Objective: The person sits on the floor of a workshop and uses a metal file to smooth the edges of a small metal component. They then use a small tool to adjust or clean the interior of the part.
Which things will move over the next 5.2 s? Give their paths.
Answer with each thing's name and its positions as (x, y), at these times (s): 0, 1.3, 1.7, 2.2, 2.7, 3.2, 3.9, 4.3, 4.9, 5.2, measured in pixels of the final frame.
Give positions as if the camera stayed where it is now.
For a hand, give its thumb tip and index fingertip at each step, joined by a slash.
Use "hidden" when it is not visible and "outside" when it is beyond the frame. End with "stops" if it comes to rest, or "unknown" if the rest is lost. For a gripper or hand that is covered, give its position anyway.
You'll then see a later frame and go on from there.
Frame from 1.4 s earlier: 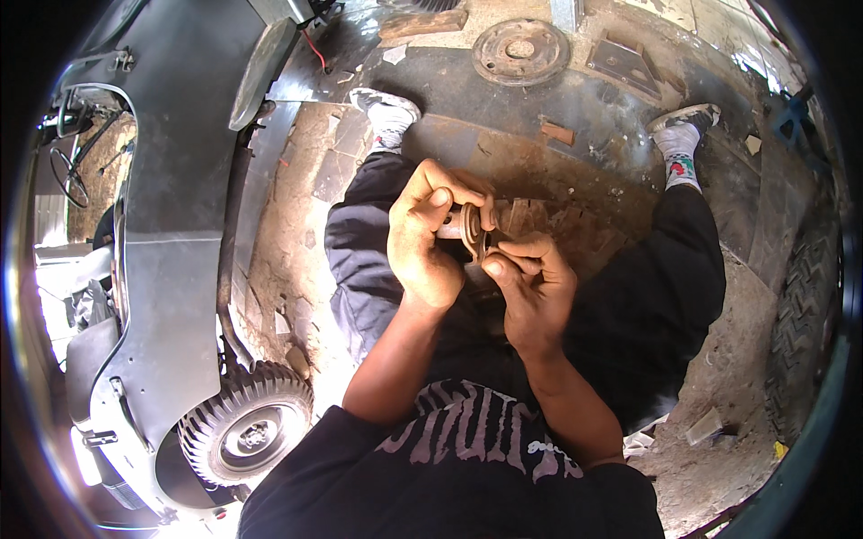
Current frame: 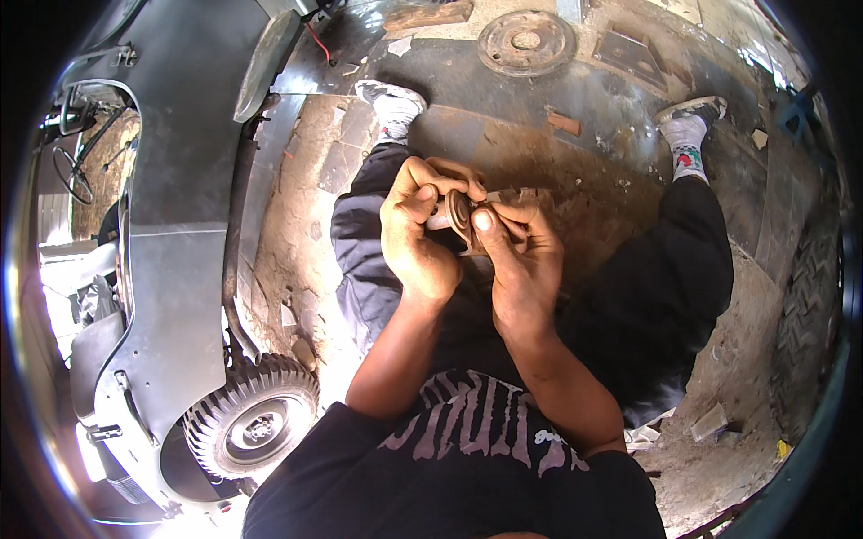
rusty metal lever arm with bushing: (457, 218) (483, 221) (487, 222) (486, 221) (486, 227) (498, 238) (501, 236) (505, 229) (490, 221) (491, 225)
folded piece of brown sandpaper: (504, 222) (536, 224) (546, 235) (549, 219) (553, 236) (563, 253) (564, 224) (559, 231) (527, 227) (531, 210)
left hand: (422, 193)/(456, 195) (426, 200)/(478, 193) (432, 199)/(483, 193) (430, 194)/(482, 192) (439, 206)/(487, 195) (449, 215)/(504, 205) (463, 211)/(507, 209) (456, 202)/(504, 197) (451, 196)/(494, 197) (444, 199)/(491, 202)
right hand: (484, 216)/(489, 212) (525, 238)/(535, 217) (520, 238)/(545, 218) (517, 219)/(539, 205) (518, 232)/(537, 215) (534, 244)/(553, 229) (531, 219)/(548, 200) (544, 237)/(552, 207) (525, 238)/(533, 222) (528, 231)/(534, 213)

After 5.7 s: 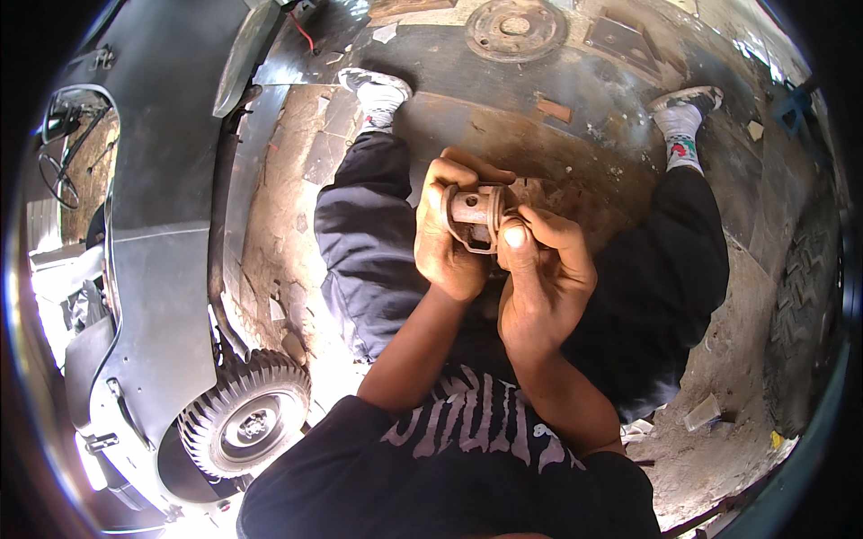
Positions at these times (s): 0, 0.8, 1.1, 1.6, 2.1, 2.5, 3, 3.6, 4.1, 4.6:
rusty metal lever arm with bushing: (473, 217) (488, 219) (485, 226) (485, 235) (478, 232) (480, 230) (477, 225) (476, 227) stops
folded piece of brown sandpaper: (515, 220) (528, 193) (526, 199) (579, 197) (540, 230) (528, 237) (520, 256) (523, 272) (539, 226) (522, 236)
left hand: (439, 196)/(481, 188) (443, 199)/(489, 189) (443, 205)/(490, 196) (426, 213)/(483, 205) (431, 230)/(478, 202) (431, 227)/(477, 199) (429, 225)/(474, 193) (436, 228)/(472, 196) (427, 211)/(474, 194) (432, 215)/(479, 205)
right hand: (517, 227)/(525, 206) (526, 216)/(532, 196) (523, 221)/(533, 201) (582, 212)/(577, 174) (540, 239)/(539, 209) (530, 246)/(535, 218) (518, 215)/(521, 203) (515, 224)/(518, 212) (535, 236)/(536, 207) (526, 218)/(531, 202)

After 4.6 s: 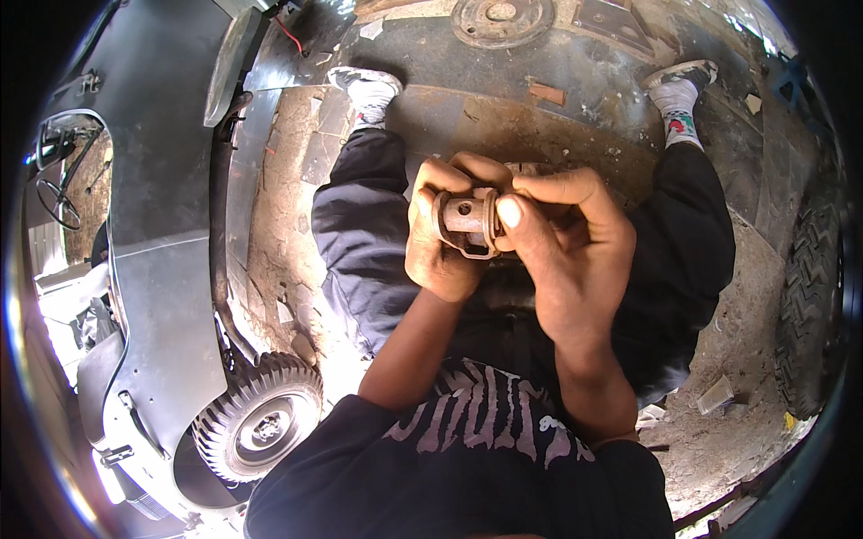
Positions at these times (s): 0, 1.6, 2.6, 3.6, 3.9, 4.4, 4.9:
rusty metal lever arm with bushing: (467, 222) (475, 214) (493, 201) (512, 198) (540, 213) (518, 233) (434, 231)
folded piece of brown sandpaper: (510, 222) (515, 235) (535, 210) (553, 213) (521, 207) (466, 199) (413, 193)
left hand: (415, 207)/(466, 193) (455, 204)/(481, 184) (438, 173)/(496, 174) (450, 176)/(506, 164) (513, 200)/(556, 159) (493, 236)/(542, 176) (400, 225)/(454, 183)
right hand: (512, 203)/(517, 186) (534, 205)/(527, 201) (531, 218)/(550, 215) (534, 224)/(563, 203) (557, 176)/(575, 151) (545, 188)/(545, 125) (410, 198)/(415, 165)

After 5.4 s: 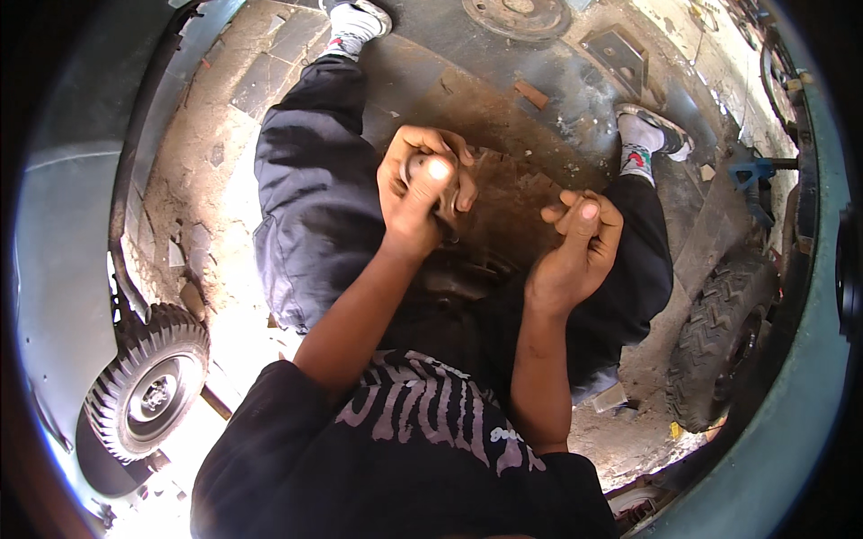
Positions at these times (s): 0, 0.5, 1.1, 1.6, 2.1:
rusty metal lever arm with bushing: (442, 202) (473, 161) (479, 152) (496, 211) (438, 214)
folded piece of brown sandpaper: (573, 216) (502, 201) (521, 213) (566, 241) (576, 254)
left hand: (437, 166)/(441, 149) (406, 53)/(477, 72) (536, 102)/(523, 112) (486, 227)/(517, 187) (510, 230)/(529, 189)
right hand: (588, 205)/(581, 196) (502, 198)/(500, 197) (535, 204)/(526, 201) (575, 228)/(565, 226) (568, 241)/(577, 233)

